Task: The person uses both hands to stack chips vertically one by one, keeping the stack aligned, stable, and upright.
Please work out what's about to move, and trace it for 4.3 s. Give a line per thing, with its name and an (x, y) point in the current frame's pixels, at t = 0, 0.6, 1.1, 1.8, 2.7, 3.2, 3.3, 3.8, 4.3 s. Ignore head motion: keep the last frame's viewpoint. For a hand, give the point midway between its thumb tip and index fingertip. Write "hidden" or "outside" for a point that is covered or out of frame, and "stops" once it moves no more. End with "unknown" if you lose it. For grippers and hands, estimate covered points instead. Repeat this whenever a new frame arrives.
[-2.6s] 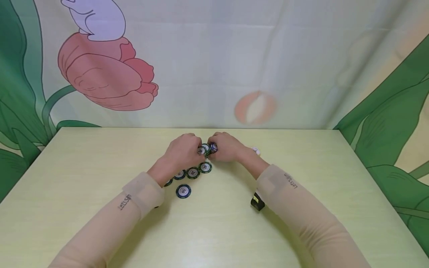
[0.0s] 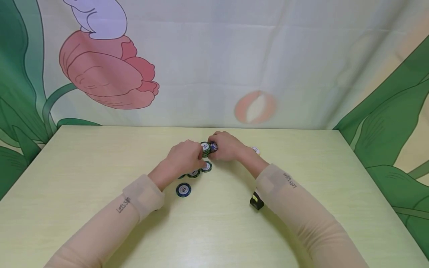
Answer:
green poker chip: (206, 166) (207, 168) (208, 169) (202, 154) (203, 145) stops
left hand: (199, 161) (202, 168) (199, 169) (196, 155) (200, 145) (201, 147) (201, 147) (198, 147) (192, 166)

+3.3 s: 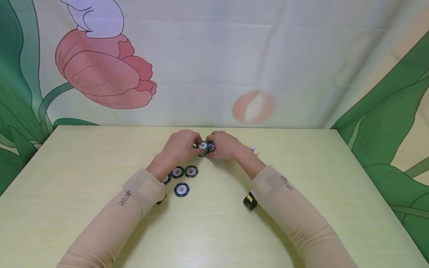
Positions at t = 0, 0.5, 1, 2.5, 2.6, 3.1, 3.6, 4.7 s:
green poker chip: (191, 171) (191, 171) (191, 171) (194, 164) (194, 159) (199, 148) (201, 146) (203, 144)
left hand: (199, 146) (196, 147) (190, 165) (189, 164) (190, 160) (196, 149) (198, 147) (199, 146)

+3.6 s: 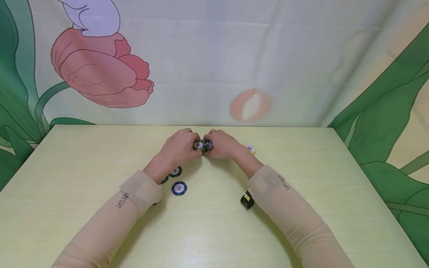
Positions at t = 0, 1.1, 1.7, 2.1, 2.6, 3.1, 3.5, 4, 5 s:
blue poker chip: (179, 188) (179, 188) (179, 188) (179, 188) (180, 188) (181, 189) (181, 188) (182, 184) (183, 153)
left hand: (195, 146) (197, 145) (189, 157) (182, 174) (178, 184) (176, 185) (177, 184) (175, 179) (179, 154)
right hand: (202, 149) (202, 148) (201, 148) (196, 149) (190, 147) stops

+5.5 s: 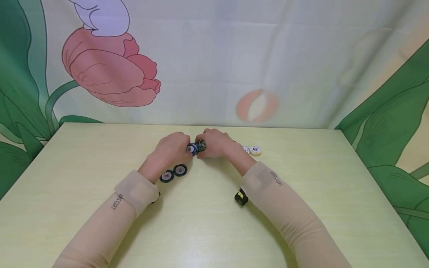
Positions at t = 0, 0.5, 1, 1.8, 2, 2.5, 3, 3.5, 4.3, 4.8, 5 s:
blue poker chip: (180, 170) (180, 170) (180, 170) (180, 170) (180, 170) (181, 170) (182, 169) (185, 161) (191, 149) stops
left hand: (187, 150) (186, 148) (188, 147) (182, 152) (180, 161) (181, 166) (179, 167) (182, 161) (186, 150) stops

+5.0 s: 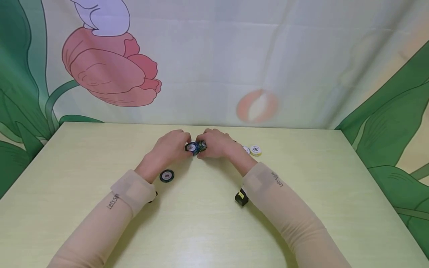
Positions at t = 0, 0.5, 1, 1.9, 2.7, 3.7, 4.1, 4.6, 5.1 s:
blue poker chip: (167, 176) (167, 176) (167, 176) (167, 176) (170, 173) (179, 164) (182, 165) (186, 159) (188, 151)
left hand: (188, 148) (189, 148) (190, 148) (180, 154) (172, 167) (179, 164) (179, 163) (182, 157) (187, 151)

